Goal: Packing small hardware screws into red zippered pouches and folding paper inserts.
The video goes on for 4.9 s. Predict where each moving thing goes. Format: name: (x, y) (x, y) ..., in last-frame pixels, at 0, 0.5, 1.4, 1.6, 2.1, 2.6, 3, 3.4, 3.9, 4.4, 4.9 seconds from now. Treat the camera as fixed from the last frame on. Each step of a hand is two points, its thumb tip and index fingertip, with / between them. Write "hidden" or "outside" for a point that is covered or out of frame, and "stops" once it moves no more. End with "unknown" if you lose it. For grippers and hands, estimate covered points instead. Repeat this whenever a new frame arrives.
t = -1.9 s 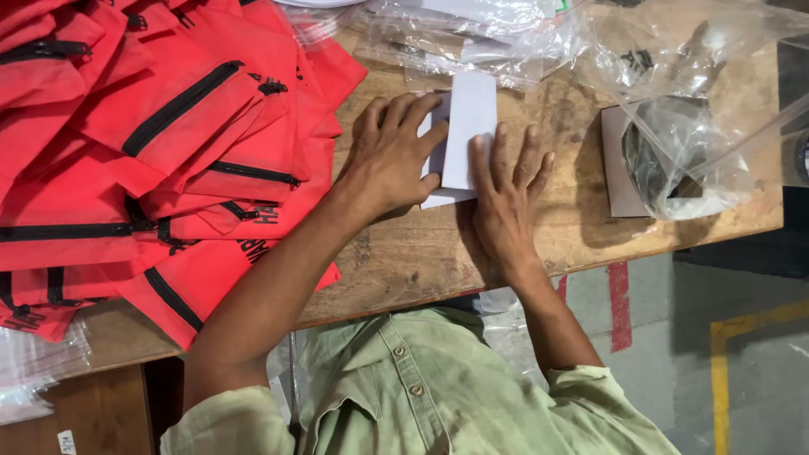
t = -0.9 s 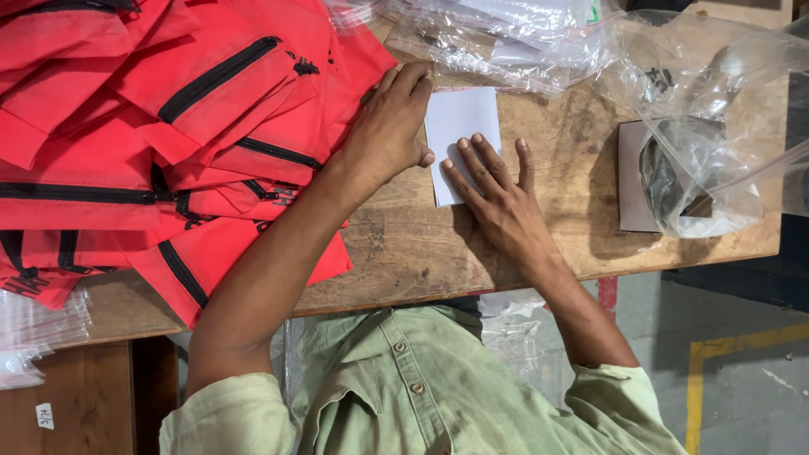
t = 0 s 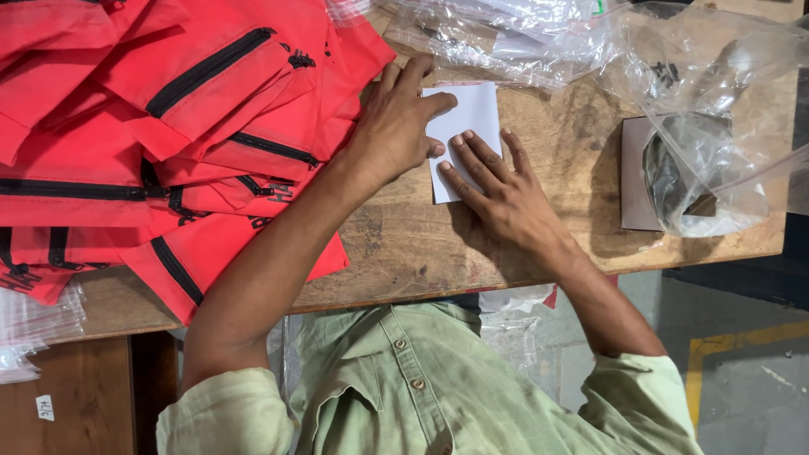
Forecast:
folded white paper insert: (461, 142) (468, 146) (459, 141) (469, 144) (469, 141) (469, 136) (478, 141) (466, 122) (498, 142) (480, 160) (476, 163)
left hand: (439, 155)/(450, 105) (427, 154)/(479, 117) (435, 162)/(471, 140) (430, 168)/(468, 133) (444, 148)/(466, 116) (433, 147)/(465, 108) (454, 148)/(476, 79) (437, 78)/(427, 72) (470, 121)/(459, 115) (469, 114)/(468, 106) (473, 121)/(469, 114)
right hand: (464, 206)/(440, 162) (520, 200)/(530, 156) (485, 169)/(491, 125) (474, 116)/(489, 71) (504, 142)/(511, 145) (482, 117)/(509, 112) (497, 139)/(496, 133) (504, 141)/(493, 153) (570, 141)/(552, 141) (535, 141)/(527, 139) (526, 142)/(520, 138)

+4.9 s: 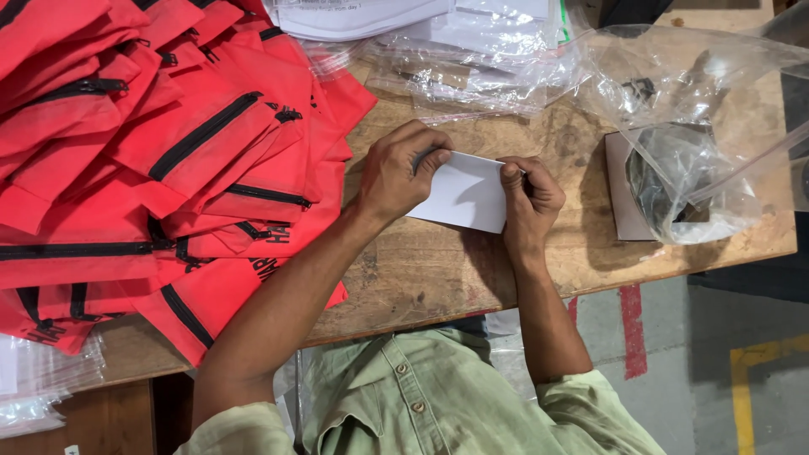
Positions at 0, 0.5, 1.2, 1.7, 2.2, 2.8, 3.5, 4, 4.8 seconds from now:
folded white paper insert: (460, 191) (470, 124) (473, 124) (474, 123) (473, 111) (478, 115) (481, 154) (475, 156) (497, 202)
left hand: (450, 153)/(447, 148) (409, 115)/(405, 110) (412, 117)/(408, 112) (412, 118)/(409, 112) (412, 119)/(411, 114) (419, 122)/(412, 117) (447, 144)/(436, 139) (446, 151)/(437, 142) (461, 193)/(465, 173)
right hand: (505, 166)/(501, 163) (522, 161)/(522, 143) (513, 163)/(512, 148) (507, 164)/(506, 149) (505, 164)/(503, 148) (507, 164)/(503, 149) (535, 142)/(530, 137) unknown

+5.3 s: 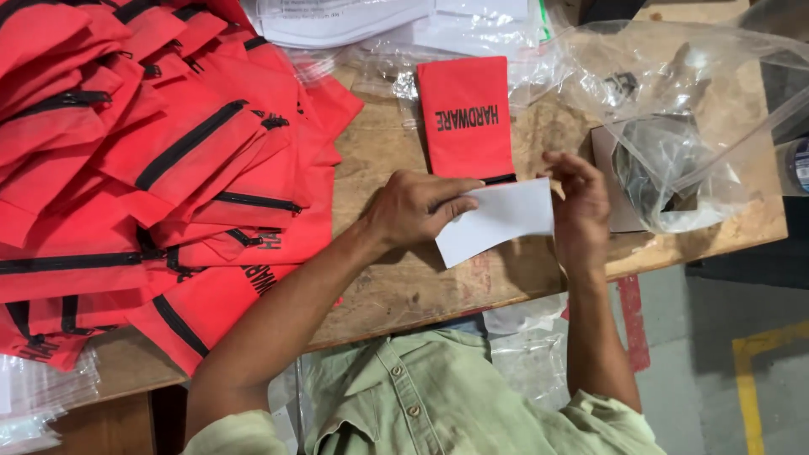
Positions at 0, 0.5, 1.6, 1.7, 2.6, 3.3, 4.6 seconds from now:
folded white paper insert: (496, 220) (522, 238) (510, 206) (518, 201) (507, 187) (487, 200) hidden
red zippered HARDWARE pouch: (465, 121) (465, 129) (425, 143) (424, 140) (416, 141) (405, 154) (447, 181)
left hand: (473, 209)/(479, 189) (453, 192)/(449, 176) (449, 187)/(444, 187) (447, 183)/(442, 184) (456, 197)/(441, 199) (457, 193)/(441, 187) (477, 209)/(467, 202)
right hand: (537, 191)/(536, 163) (542, 242)/(590, 187) (524, 220)/(519, 208) (528, 218)/(523, 206) (521, 198)/(517, 183) (485, 209)/(478, 195) (693, 190)/(693, 180)

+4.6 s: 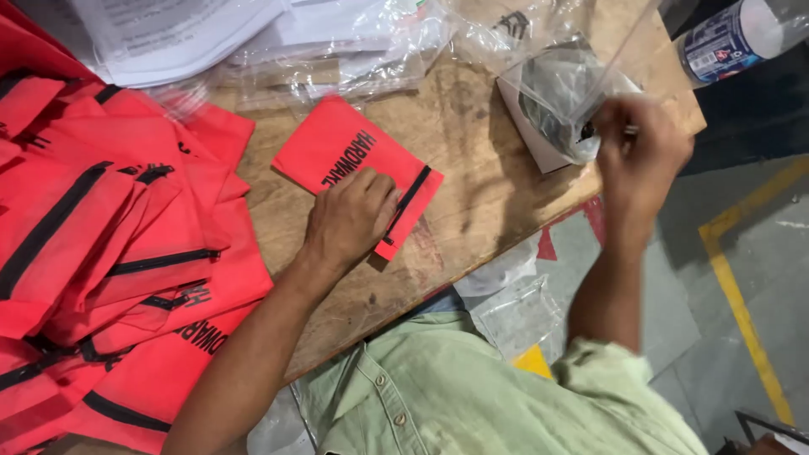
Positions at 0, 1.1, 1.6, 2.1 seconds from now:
red zippered HARDWARE pouch: (358, 174) (336, 153) (337, 128) (351, 183)
left hand: (396, 196)/(385, 191) (394, 175)/(386, 167) (392, 139)/(389, 119) (292, 89)/(338, 85)
right hand: (600, 122)/(598, 113) (196, 90)/(185, 82) unknown

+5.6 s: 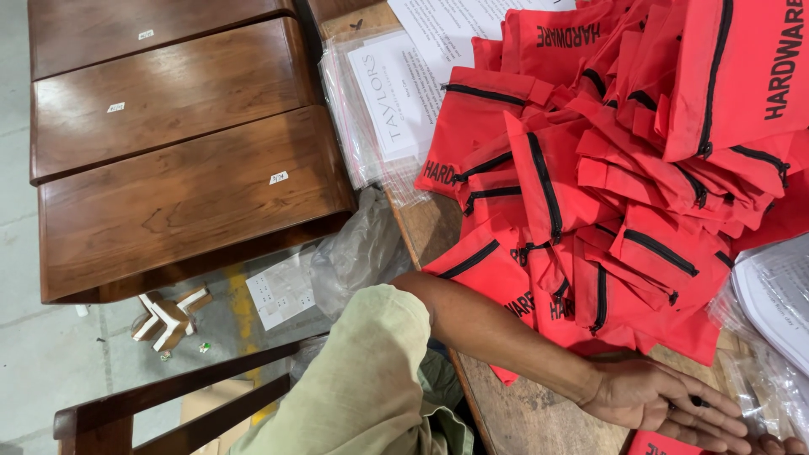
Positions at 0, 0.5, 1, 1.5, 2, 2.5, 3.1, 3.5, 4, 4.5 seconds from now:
handful of small black screws: (696, 402) (686, 394) (674, 386) (662, 378) (693, 389) (690, 390) (689, 395) (687, 398) stops
left hand: (695, 406)/(734, 419) (704, 396)/(735, 415) (702, 392)/(725, 411) (670, 332)/(723, 381) (693, 338)/(742, 397) (690, 338)/(736, 396) (694, 342)/(737, 404) (692, 345)/(732, 409) (688, 347)/(726, 412) (686, 349)/(722, 418)

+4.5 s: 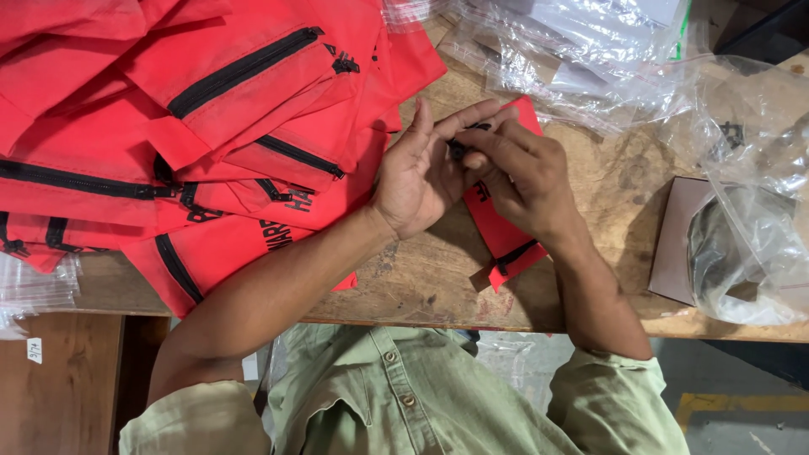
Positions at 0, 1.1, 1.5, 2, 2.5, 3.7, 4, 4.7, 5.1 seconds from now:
handful of small black screws: (464, 140) (488, 155) (491, 140) (492, 143) (472, 132) (467, 135) (463, 138) stops
left hand: (414, 99)/(495, 110) (471, 128)/(521, 122) (474, 109)/(523, 104) (476, 111)/(524, 108) (451, 101)/(500, 94) (440, 155)/(488, 108) (423, 99)/(492, 103) (407, 89)/(489, 101) (407, 89)/(497, 100)
right hand: (477, 153)/(465, 131) outside (749, 252)/(756, 244) outside (550, 130)/(551, 88) (485, 135)/(478, 109) (465, 169)/(460, 139) (446, 189)/(452, 148) (459, 180)/(470, 152)

